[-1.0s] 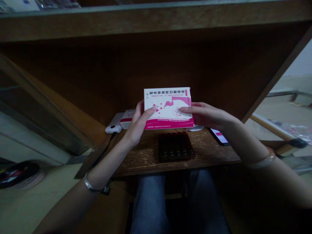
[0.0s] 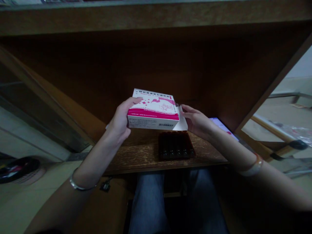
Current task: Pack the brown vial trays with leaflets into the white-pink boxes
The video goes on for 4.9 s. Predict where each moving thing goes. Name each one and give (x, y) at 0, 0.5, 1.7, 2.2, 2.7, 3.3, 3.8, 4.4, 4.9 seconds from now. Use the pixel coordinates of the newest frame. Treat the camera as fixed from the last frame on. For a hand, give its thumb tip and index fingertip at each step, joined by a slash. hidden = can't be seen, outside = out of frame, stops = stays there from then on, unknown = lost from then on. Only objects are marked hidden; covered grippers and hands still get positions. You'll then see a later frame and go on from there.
white-pink medicine box: (154, 109) (167, 104) (134, 106) stops
brown vial tray: hidden hidden (191, 106) (191, 106) (183, 109) (179, 126) (177, 136) (176, 138) (174, 139)
folded white leaflet: hidden hidden (199, 103) (198, 103) (193, 110) (191, 121) (187, 134) (185, 135) (186, 138)
left hand: (140, 98)/(144, 103) (163, 84)/(156, 79) (125, 102)/(125, 101) (123, 102)/(126, 105) (131, 90)/(130, 93) (172, 112)/(173, 117) (175, 121)/(176, 122) (173, 124)/(175, 127) (171, 126)/(170, 129)
right hand: (179, 114)/(175, 105) (181, 108)/(174, 111) (190, 99)/(186, 103) (190, 98)/(184, 102) (183, 97)/(181, 106) (177, 108)/(178, 114) (173, 121)/(182, 131) (174, 122)/(183, 134) (173, 124)/(176, 133)

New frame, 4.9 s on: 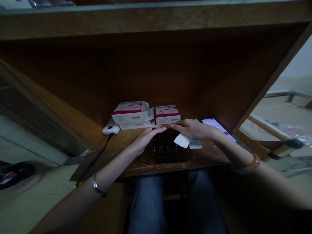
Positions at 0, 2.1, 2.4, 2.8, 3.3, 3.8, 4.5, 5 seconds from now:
white-pink medicine box: (167, 114) (166, 114) (169, 113) (173, 95) (171, 94) (165, 101) (158, 99) (154, 102)
folded white leaflet: (183, 140) (196, 121) (196, 121) (196, 121) hidden hidden hidden hidden
left hand: (168, 128)/(167, 131) (161, 112)/(167, 116) unknown
right hand: (170, 127)/(173, 135) (173, 110)/(171, 112) (178, 111)/(177, 110) (188, 98)/(188, 94) (184, 102)/(179, 97) (183, 92)/(174, 97) (184, 96)/(171, 98) (183, 103)/(172, 100)

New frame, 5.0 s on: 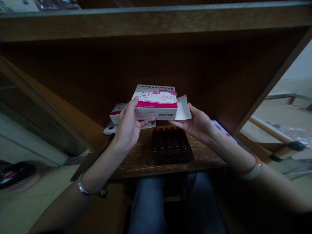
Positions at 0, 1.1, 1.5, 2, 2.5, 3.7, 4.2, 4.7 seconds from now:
white-pink medicine box: (156, 103) (182, 100) (187, 98) (190, 99) (179, 88) (130, 104) hidden hidden
brown vial tray: hidden hidden hidden hidden (192, 115) (187, 110) (185, 110) (180, 113)
left hand: (139, 97)/(145, 98) (188, 88)/(182, 82) (196, 83)/(191, 77) (200, 81)/(192, 75) (176, 67)/(173, 69) (113, 99)/(117, 104) unknown
right hand: (185, 104)/(174, 101) (187, 107)/(177, 108) (188, 109)/(180, 107) (189, 107)/(181, 109) (191, 106)/(186, 109) (188, 106)/(185, 110) (187, 100)/(185, 108) (181, 98)/(174, 105)

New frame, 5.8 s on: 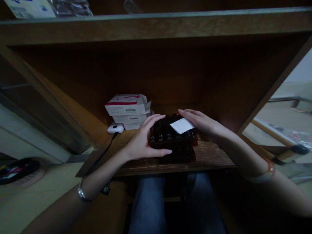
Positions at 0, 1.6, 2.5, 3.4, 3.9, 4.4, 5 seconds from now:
folded white leaflet: (182, 125) hidden (198, 123) stops
left hand: (170, 154)/(168, 117) (149, 136)/(163, 127) (150, 139)/(160, 129) (156, 153)/(159, 132) (163, 154)/(159, 132) (169, 158)/(159, 131) (172, 161)/(159, 131)
right hand: (177, 111)/(177, 118) (198, 124)/(190, 117) (200, 132)/(191, 121) (192, 152)/(185, 131) (185, 153)/(186, 131) (178, 158)/(186, 131) (176, 161)/(186, 130)

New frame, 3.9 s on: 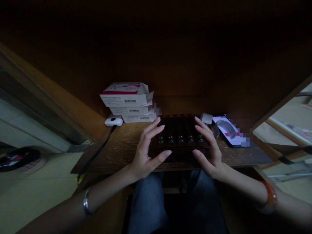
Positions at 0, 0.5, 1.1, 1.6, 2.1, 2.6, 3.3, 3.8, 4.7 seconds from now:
left hand: (168, 153)/(164, 127) (174, 157)/(164, 127) (177, 160)/(164, 127) (179, 166)/(164, 126) (178, 164)/(162, 127) stops
right hand: (192, 153)/(197, 128) (184, 157)/(197, 128) (181, 160)/(198, 127) (180, 163)/(197, 127) (183, 162)/(198, 127) (184, 161)/(199, 126) (184, 163)/(199, 125) (183, 161)/(198, 125) (189, 164)/(196, 127)

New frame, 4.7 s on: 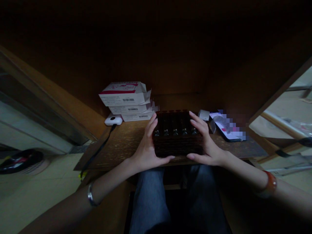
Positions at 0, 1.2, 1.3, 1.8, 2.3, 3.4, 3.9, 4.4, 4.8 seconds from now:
brown vial tray: (175, 126) (175, 127) (176, 127) (175, 125) (174, 124) (179, 119) (177, 107) (172, 110) (174, 112)
left hand: (174, 159)/(160, 121) (162, 146)/(159, 122) (163, 148)/(159, 123) (168, 149)/(160, 118) (171, 141)/(163, 114) (173, 142)/(166, 108) (177, 136)/(165, 82) (171, 116)/(162, 98) (178, 127)/(166, 108)
right hand: (185, 158)/(190, 122) (190, 145)/(191, 123) (190, 146)/(191, 123) (192, 146)/(195, 115) (195, 136)/(190, 114) (192, 115)/(188, 118) (190, 106)/(182, 96) (183, 114)/(183, 97) (174, 125)/(180, 99)

